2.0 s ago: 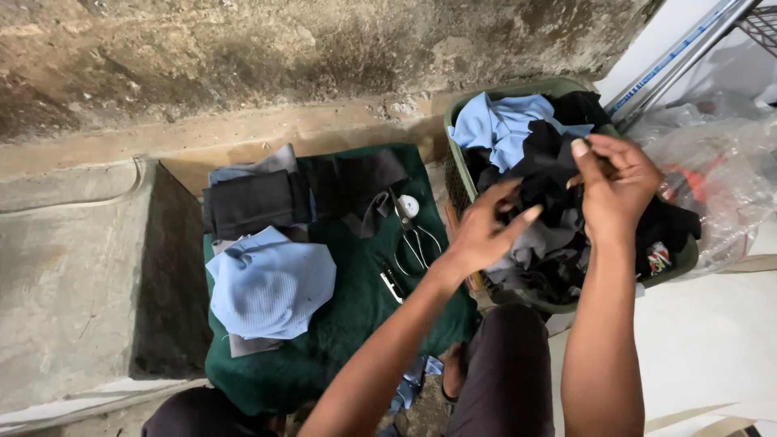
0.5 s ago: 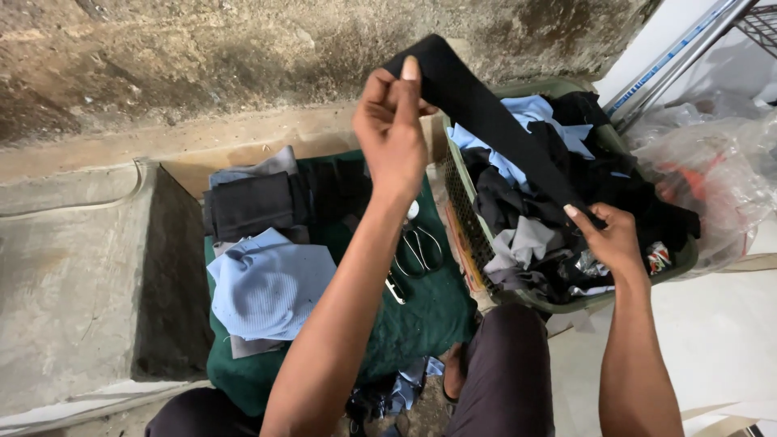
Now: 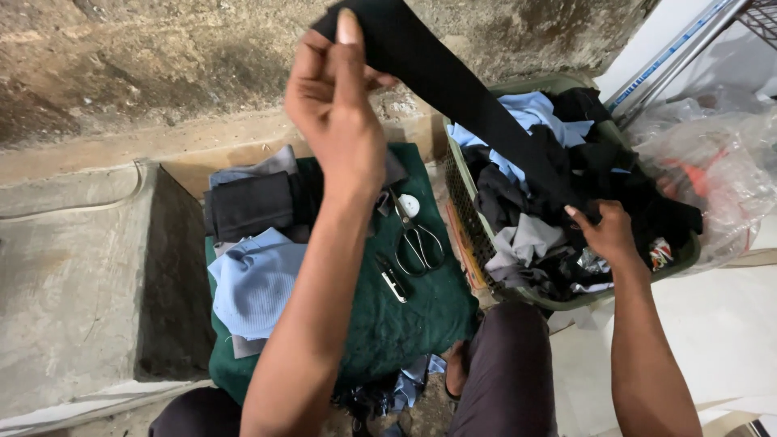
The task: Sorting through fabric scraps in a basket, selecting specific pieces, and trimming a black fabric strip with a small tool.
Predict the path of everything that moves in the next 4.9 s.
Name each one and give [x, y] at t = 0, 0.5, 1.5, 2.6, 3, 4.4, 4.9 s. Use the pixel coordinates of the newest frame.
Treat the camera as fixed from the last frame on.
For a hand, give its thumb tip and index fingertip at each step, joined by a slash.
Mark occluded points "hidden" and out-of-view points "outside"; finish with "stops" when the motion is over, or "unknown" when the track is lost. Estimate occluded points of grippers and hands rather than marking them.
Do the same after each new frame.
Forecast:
long black fabric strip: [467, 97] [457, 117] [534, 207] [614, 152] [596, 172] [386, 271] [373, 278]
left hand: [352, 40]/[361, 56] [318, 15]/outside [532, 170]/[509, 167] [641, 84]/[628, 117] [680, 58]/[659, 94] [335, 260]/[307, 242] [361, 289]/[362, 288]
right hand: [568, 210]/[577, 214] [602, 226]/[619, 200] [555, 191]/[548, 179] [577, 200]/[590, 199] [543, 230]/[549, 188] [388, 234]/[367, 219] [406, 257]/[392, 251]

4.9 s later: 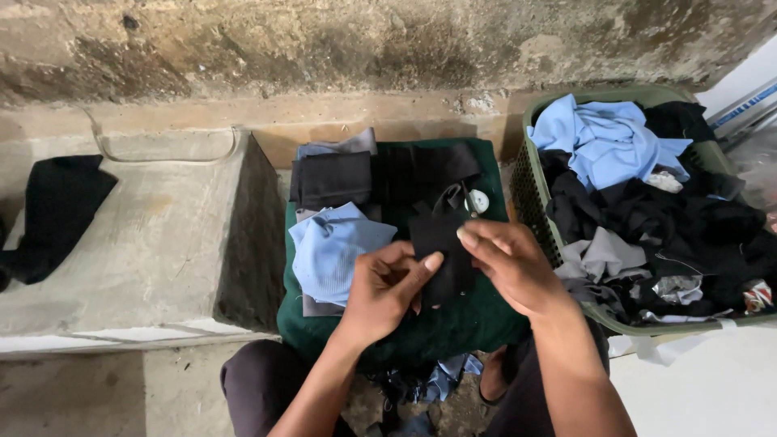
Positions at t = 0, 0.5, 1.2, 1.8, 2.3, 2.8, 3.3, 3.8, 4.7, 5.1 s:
long black fabric strip: [442, 257] [430, 229] [425, 231] [414, 259] [430, 253] [475, 225] [441, 270] [441, 274] [445, 310] [445, 310]
large light blue fabric piece: [335, 251] [335, 251] [335, 251] [335, 251] [335, 251] [335, 251] [335, 251] [335, 251] [394, 265] [390, 276]
left hand: [434, 263]/[435, 263] [423, 245]/[411, 200] [420, 243]/[407, 213] [401, 275]/[396, 283] [440, 274]/[402, 229] [413, 274]/[406, 266] [437, 233]/[432, 228] [411, 252]/[392, 235] [388, 256]/[386, 236] [384, 258]/[359, 261]
right hand: [474, 244]/[460, 236] [468, 273]/[471, 251] [459, 254]/[458, 257] [443, 239]/[438, 250] [467, 219]/[456, 230] [558, 196]/[554, 207] [473, 252]/[471, 242] [453, 246]/[458, 254] [396, 271]/[389, 232] [419, 269]/[431, 230]

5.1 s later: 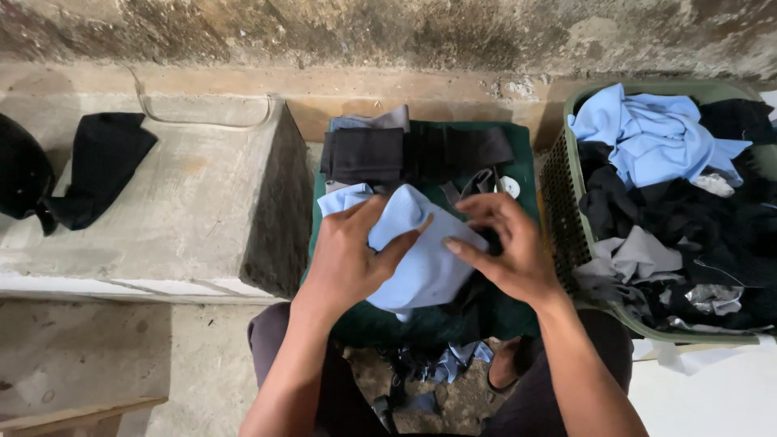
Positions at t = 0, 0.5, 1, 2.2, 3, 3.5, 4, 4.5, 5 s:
large light blue fabric piece: [419, 251] [416, 319] [427, 321] [457, 248] [451, 270] [442, 332] [443, 322] [432, 269] [436, 266]
left hand: [415, 231]/[391, 232] [460, 377]/[448, 350] [439, 289]/[428, 281] [444, 240]/[446, 257] [440, 283]/[453, 284] [441, 317]/[426, 333] [436, 304]/[422, 326] [383, 227]/[381, 282] [376, 222]/[373, 264]
right hand: [448, 247]/[464, 209] [454, 383]/[442, 362] [441, 336]/[446, 327] [421, 355]/[436, 300] [444, 377]/[443, 316] [445, 371]/[420, 288] [475, 323]/[463, 311] [498, 308]/[512, 329] [538, 251]/[533, 264]

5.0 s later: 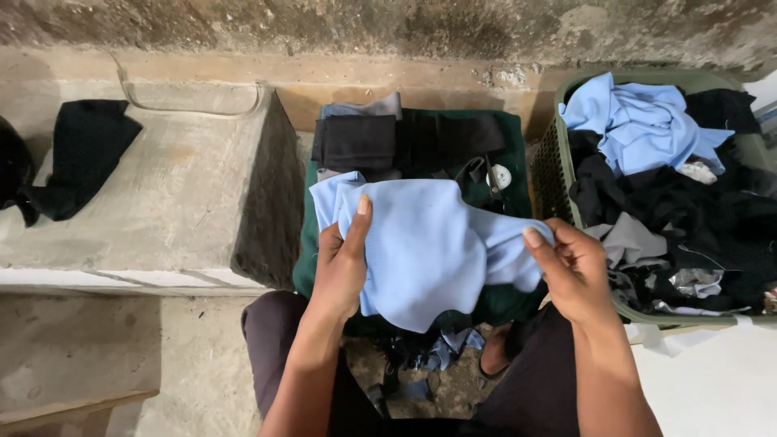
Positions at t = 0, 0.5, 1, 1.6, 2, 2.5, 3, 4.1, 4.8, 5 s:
large light blue fabric piece: [431, 249] [461, 255] [468, 257] [458, 236] [456, 238] [465, 220] [458, 252] [434, 240] [440, 293] [442, 298]
left hand: [371, 205]/[369, 248] [424, 233]/[450, 211] [371, 259]/[427, 267] [370, 217]/[326, 242] [321, 174]/[300, 210] [262, 208]/[256, 190] [412, 307]/[375, 292] [160, 199]/[157, 244] [267, 226]/[264, 233] [269, 265]/[269, 264]
right hand: [531, 235]/[526, 248] [521, 183]/[511, 207] [571, 178]/[562, 186] [550, 239]/[558, 232] [573, 218]/[587, 209] [642, 197]/[655, 174] [568, 207]/[567, 178] [715, 268]/[710, 248] [608, 259]/[638, 277] [627, 256]/[633, 256]

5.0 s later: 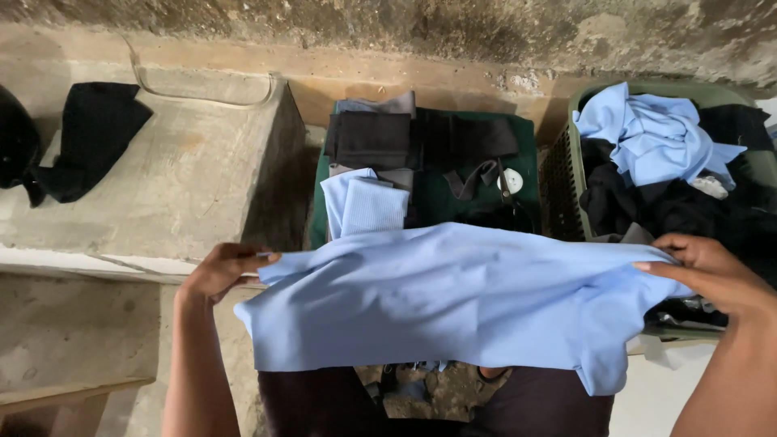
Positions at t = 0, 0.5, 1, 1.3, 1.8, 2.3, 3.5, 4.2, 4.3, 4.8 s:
large light blue fabric piece: [449, 299] [439, 291] [457, 279] [452, 287] [443, 285] [443, 282] [450, 289] [439, 309] [425, 307] [407, 284]
left hand: [277, 258]/[277, 257] [344, 223]/[357, 235] [439, 234]/[441, 227] [424, 233]/[430, 226] [412, 230]/[410, 222] [419, 228]/[404, 211] [441, 268]/[450, 236] [359, 260]/[360, 276] [317, 241]/[313, 257] [236, 211]/[223, 238]
right hand: [637, 265]/[642, 265] [594, 268]/[579, 271] [464, 245]/[483, 194] [461, 223]/[471, 228] [458, 254]/[443, 225] [458, 265]/[459, 260] [437, 270]/[453, 260] [515, 333]/[492, 287] [521, 337]/[504, 283] [541, 316]/[546, 309]

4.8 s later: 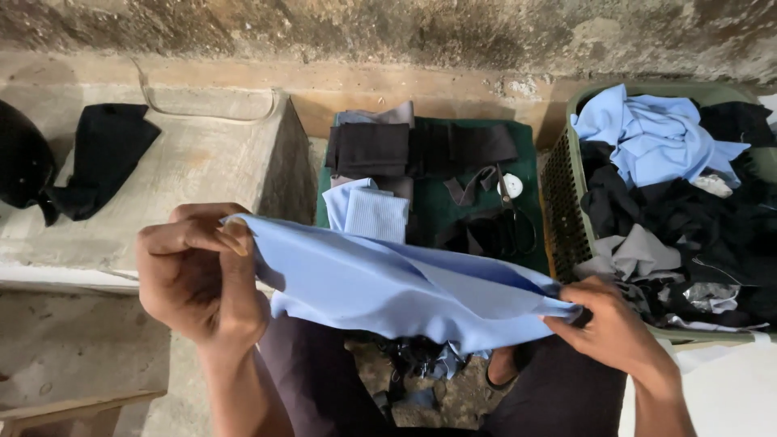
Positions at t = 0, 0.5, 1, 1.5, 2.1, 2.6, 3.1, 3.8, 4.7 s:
large light blue fabric piece: [407, 289] [435, 290] [445, 263] [462, 258] [467, 247] [450, 273] [437, 313] [473, 242] [438, 308]
left hand: [237, 221]/[225, 248] [239, 235]/[225, 258] [281, 197]/[292, 203] [326, 190]/[320, 184] [472, 247]/[473, 238] [450, 250]/[448, 238] [436, 277]/[431, 264] [362, 225]/[340, 204] [356, 330]/[358, 315]
right hand: [545, 319]/[550, 312] [599, 312]/[615, 309] [606, 242]/[621, 231] [602, 198]/[627, 233] [482, 248]/[466, 241] [513, 246]/[523, 224] [464, 305]/[452, 286] [580, 220]/[586, 211] [516, 331]/[509, 312]

